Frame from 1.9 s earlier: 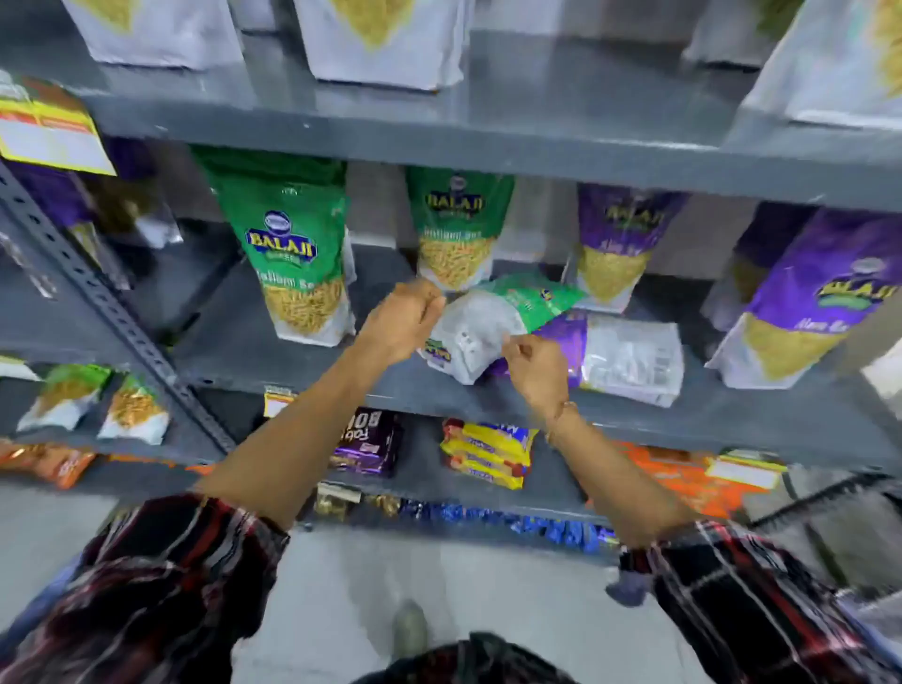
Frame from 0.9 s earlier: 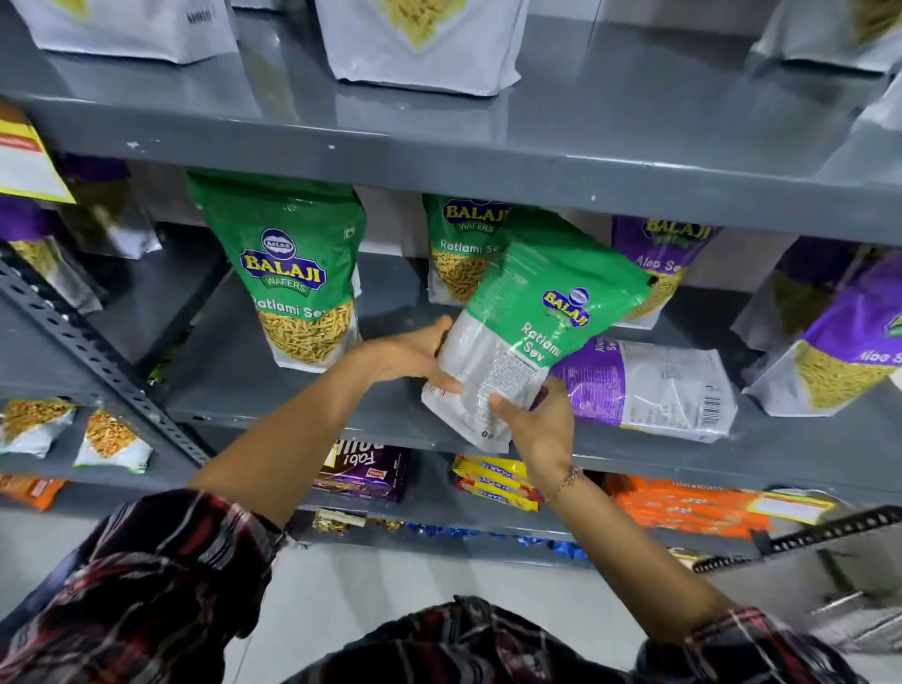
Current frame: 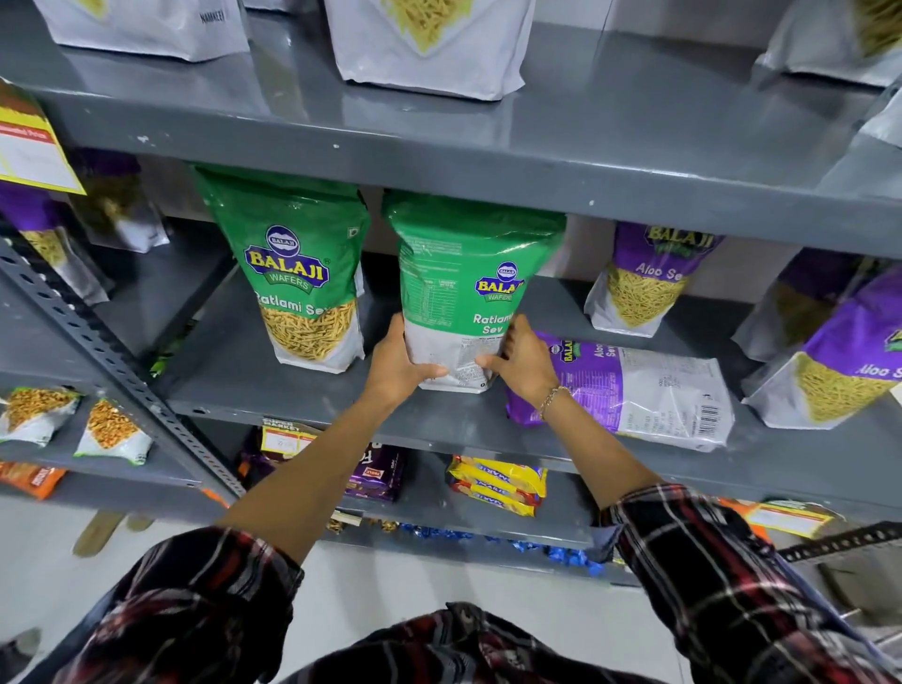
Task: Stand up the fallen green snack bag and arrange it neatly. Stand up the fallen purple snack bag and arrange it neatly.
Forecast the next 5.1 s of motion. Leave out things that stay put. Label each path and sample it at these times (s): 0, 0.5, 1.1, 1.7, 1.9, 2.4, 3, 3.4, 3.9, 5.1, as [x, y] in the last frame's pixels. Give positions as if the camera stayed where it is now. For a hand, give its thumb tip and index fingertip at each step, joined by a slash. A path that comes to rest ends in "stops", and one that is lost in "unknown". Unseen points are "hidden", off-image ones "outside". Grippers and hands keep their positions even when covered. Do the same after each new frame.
purple Balaji Aloo Sev bag: [627, 392] [627, 392] [627, 392] [627, 392] [627, 392] [627, 392] [641, 391] [686, 325] [688, 329] [669, 322]
left hand: [449, 373]/[415, 324] [479, 400]/[456, 377] [443, 371]/[425, 340] [413, 337]/[421, 326] [414, 336]/[424, 329] [620, 470]/[629, 476] [672, 423]/[639, 418] [660, 362]/[651, 337] [656, 370]/[632, 358] [627, 379]/[605, 357]
right hand: [478, 361]/[496, 330] [533, 364]/[507, 343] [526, 356]/[523, 333] [490, 377]/[495, 339] [489, 377]/[495, 336] [644, 343]/[645, 338] [689, 383]/[710, 393] [708, 380]/[712, 347] [689, 408]/[697, 369] [698, 407]/[697, 381]

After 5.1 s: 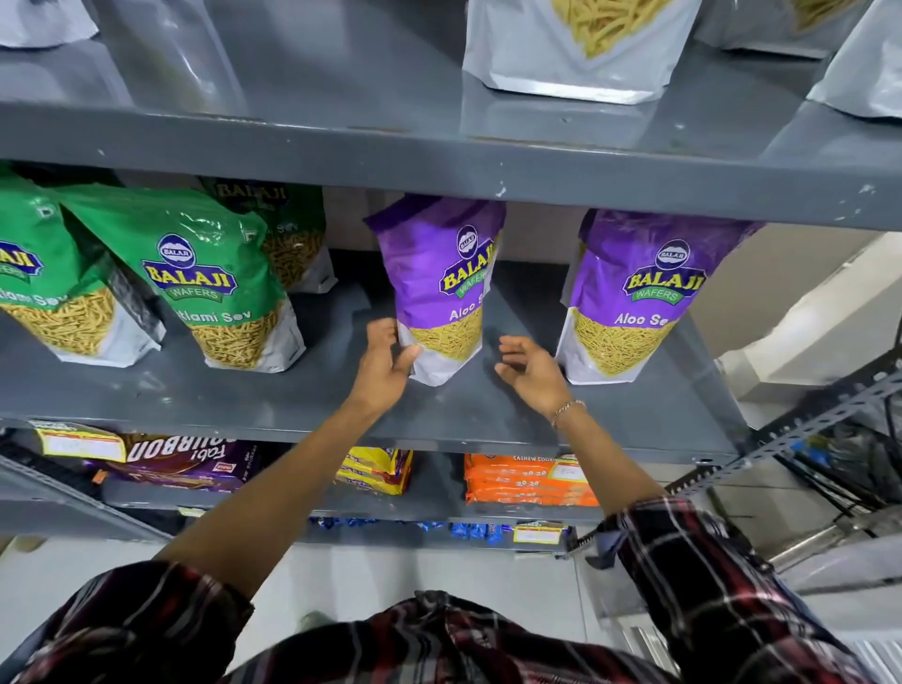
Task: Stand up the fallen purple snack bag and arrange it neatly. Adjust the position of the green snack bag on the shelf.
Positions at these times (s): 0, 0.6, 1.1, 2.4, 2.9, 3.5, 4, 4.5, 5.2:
green Balaji Ratlami Sev bag: [197, 278] [197, 278] [197, 278] [197, 278] [197, 278] [197, 278] [197, 278] [197, 278] [221, 278]
purple Balaji Aloo Sev bag: [443, 286] [449, 285] [449, 298] [437, 339] stops
purple Balaji Aloo Sev bag: [648, 292] [648, 292] [648, 292] [648, 292] [635, 307] [659, 350] [654, 377] stops
left hand: [415, 348]/[398, 327] [430, 372]/[419, 302] [436, 393]/[410, 330] [599, 380]/[556, 316] [601, 387]/[565, 342] [619, 435]/[586, 383] [587, 434]/[567, 419] [297, 415]/[304, 420] [226, 366]/[214, 308]
right hand: [497, 370]/[502, 344] [466, 368]/[490, 337] [469, 390]/[481, 354] [663, 369]/[671, 355] [649, 388]/[648, 350] [663, 445]/[667, 403] [680, 447]/[687, 446] [358, 452]/[357, 453] [261, 365]/[290, 325]

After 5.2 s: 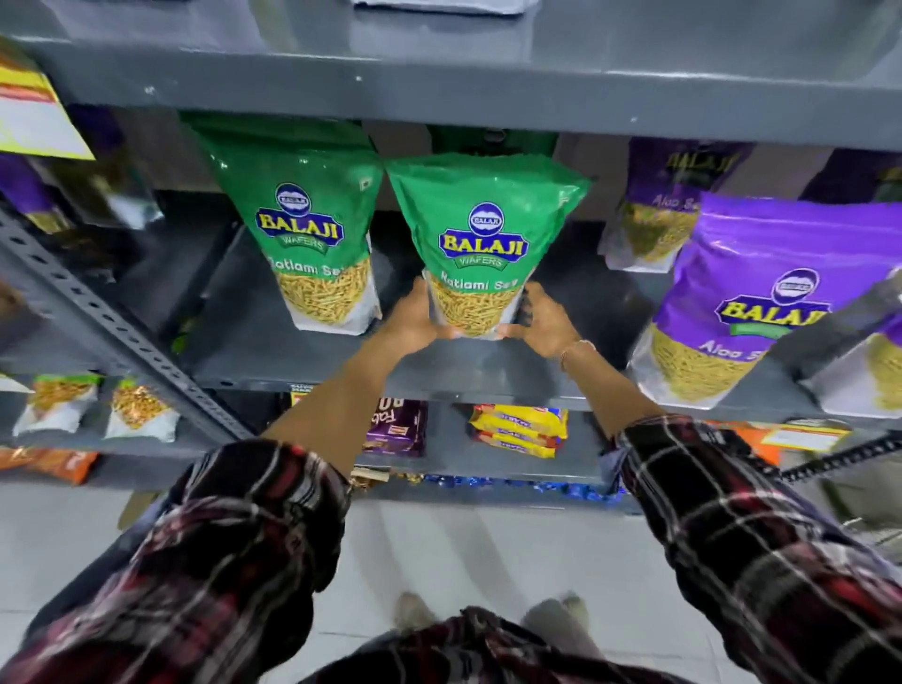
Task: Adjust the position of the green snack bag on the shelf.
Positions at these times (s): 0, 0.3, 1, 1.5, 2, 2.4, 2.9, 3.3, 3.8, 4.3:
green Balaji Ratlami Sev bag: [481, 247] [482, 263] [492, 301] stops
green Balaji Ratlami Sev bag: [303, 228] [303, 228] [303, 228] [303, 228] [311, 228] [294, 262] [291, 269] [273, 275] [268, 277] [283, 273]
left hand: [463, 333]/[436, 277] [464, 348]/[433, 301] [467, 384]/[443, 338] [358, 337]/[324, 327] [319, 335]/[298, 296] [297, 365]/[278, 331] [297, 383]/[272, 337] [308, 383]/[282, 335] stops
right hand: [497, 333]/[514, 293] [499, 344]/[515, 307] [509, 382]/[524, 343] [469, 393]/[465, 395] [347, 326]/[371, 303] [334, 362]/[359, 334] [307, 341]/[344, 313] [326, 194]/[311, 171] [258, 173]/[272, 159] [170, 195]/[209, 167]

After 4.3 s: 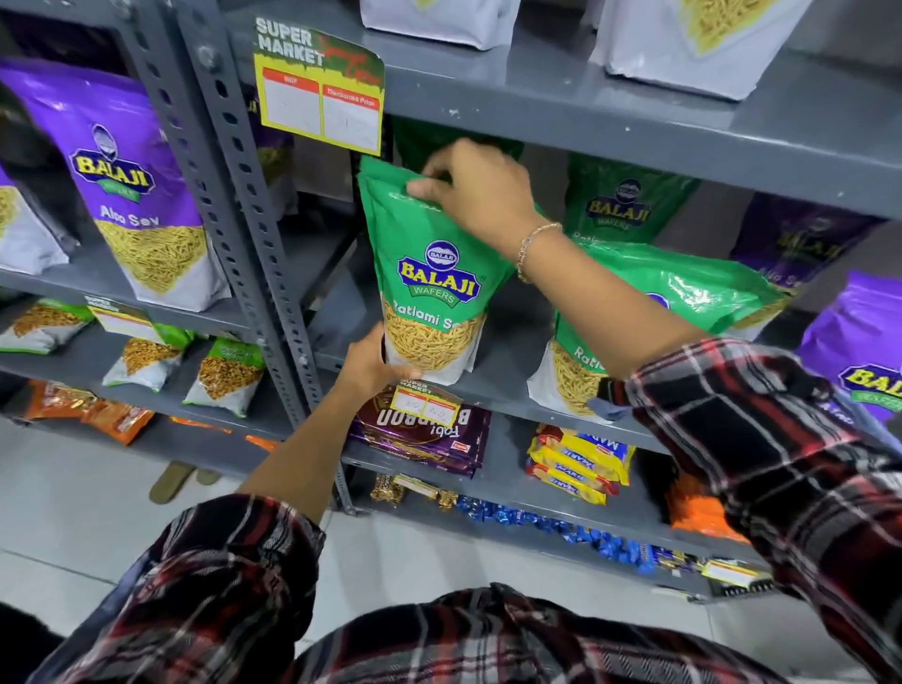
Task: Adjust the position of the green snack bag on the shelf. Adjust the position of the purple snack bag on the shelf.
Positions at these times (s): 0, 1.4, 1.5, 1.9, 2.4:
purple Balaji Aloo Sev bag: [860, 353] [860, 353] [860, 353] [860, 353] [850, 374]
green Balaji Ratlami Sev bag: [438, 276] [420, 280] stops
left hand: [423, 378]/[401, 333] [578, 412]/[544, 368] [578, 412]/[545, 366] [698, 455]/[683, 460] [790, 460]/[740, 411]
right hand: [405, 194]/[428, 178] [621, 230]/[627, 231] [618, 230]/[624, 231] [896, 289]/[880, 262] outside

